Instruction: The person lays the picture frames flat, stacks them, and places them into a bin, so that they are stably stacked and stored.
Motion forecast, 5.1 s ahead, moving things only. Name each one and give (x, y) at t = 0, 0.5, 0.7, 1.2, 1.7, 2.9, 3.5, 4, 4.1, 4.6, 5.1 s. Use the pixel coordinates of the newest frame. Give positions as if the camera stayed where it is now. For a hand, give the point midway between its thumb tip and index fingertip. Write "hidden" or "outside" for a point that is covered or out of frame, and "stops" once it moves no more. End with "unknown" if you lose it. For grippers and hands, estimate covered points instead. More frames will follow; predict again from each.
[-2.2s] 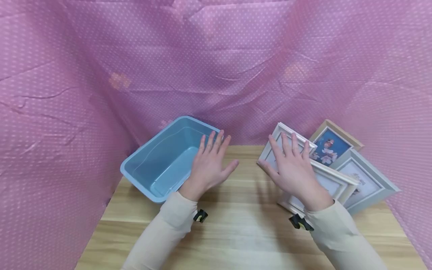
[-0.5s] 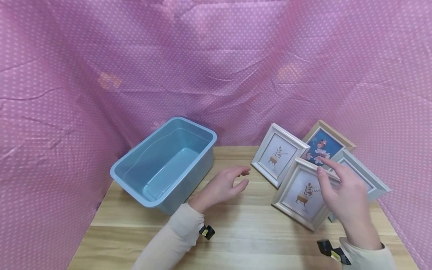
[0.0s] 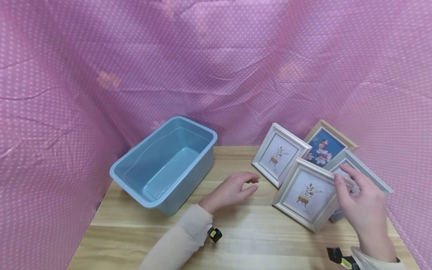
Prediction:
beige picture frame with deer print: (308, 194) (308, 194) (308, 194) (308, 194) (308, 193) (307, 193) (300, 190) (293, 188) (291, 188) (281, 186) (271, 185)
left hand: (255, 182) (261, 186) (265, 189) (273, 193) (275, 194) (273, 195) (266, 193) (260, 191) (259, 190) (252, 186) (247, 186)
right hand: (336, 171) (345, 174) (346, 175) (349, 180) (347, 183) (347, 181) (339, 177) (329, 172) (327, 171) (314, 167) (303, 165)

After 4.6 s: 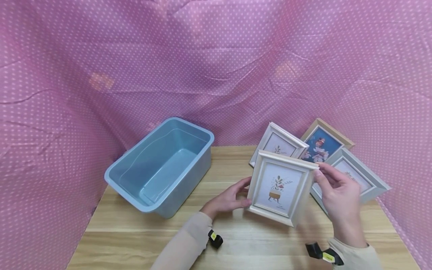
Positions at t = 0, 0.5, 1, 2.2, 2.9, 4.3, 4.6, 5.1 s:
beige picture frame with deer print: (279, 187) (270, 186) (267, 184) (258, 181) (254, 181) (252, 186) (252, 188) (249, 191)
left hand: (250, 187) (245, 188) (239, 195) (223, 195) (217, 187) (214, 179) stops
right hand: (312, 166) (300, 165) (298, 162) (291, 165) (289, 176) (288, 194) (284, 197) (281, 203)

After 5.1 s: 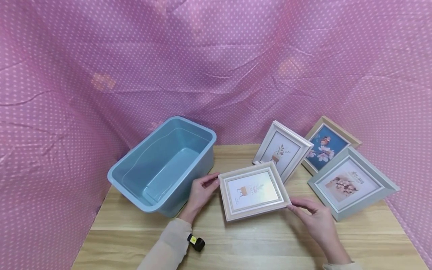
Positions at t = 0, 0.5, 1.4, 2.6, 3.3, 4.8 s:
beige picture frame with deer print: (252, 191) (251, 195) (248, 199) stops
right hand: (285, 203) (280, 207) (275, 216) (274, 215) (278, 206) (306, 160)

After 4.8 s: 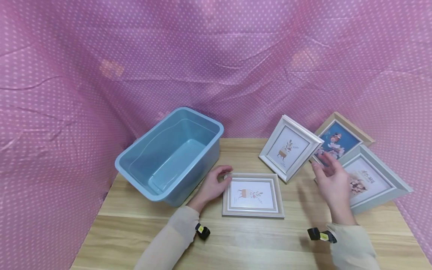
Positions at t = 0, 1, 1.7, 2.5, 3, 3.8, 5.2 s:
white picture frame with deer print: (288, 149) (288, 149) (289, 149) (289, 147) (289, 145) (283, 150) (270, 157)
left hand: (228, 172) (234, 170) (237, 170) (238, 169) (241, 166) (246, 160) (239, 158)
right hand: (315, 157) (318, 144) (316, 139) (319, 135) (323, 130) (316, 129) (301, 132)

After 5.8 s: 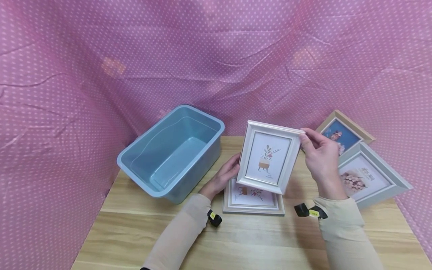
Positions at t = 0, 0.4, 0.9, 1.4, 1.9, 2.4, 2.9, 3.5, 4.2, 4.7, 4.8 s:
left hand: (238, 158) (237, 159) (238, 161) (239, 165) (240, 175) (239, 180) (235, 180) (231, 178) (228, 176) stops
right hand: (297, 131) (297, 133) (297, 134) (297, 134) (299, 134) (299, 134) (298, 135) (296, 135) (294, 138) (293, 142) (294, 143)

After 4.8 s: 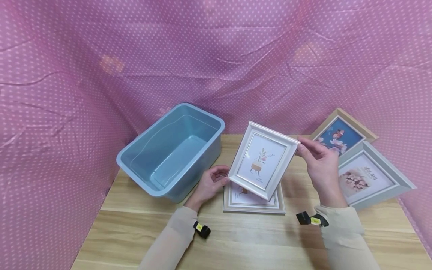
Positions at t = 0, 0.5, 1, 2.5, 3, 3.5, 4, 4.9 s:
white picture frame with deer print: (261, 160) (261, 161) (260, 162) (258, 165) (258, 167) (257, 169) (258, 171) (257, 177)
left hand: (226, 174) (224, 172) (222, 172) (218, 168) (217, 166) (217, 163) stops
right hand: (295, 142) (295, 144) (295, 149) (296, 163) (296, 168) (295, 177) (294, 181) (289, 195)

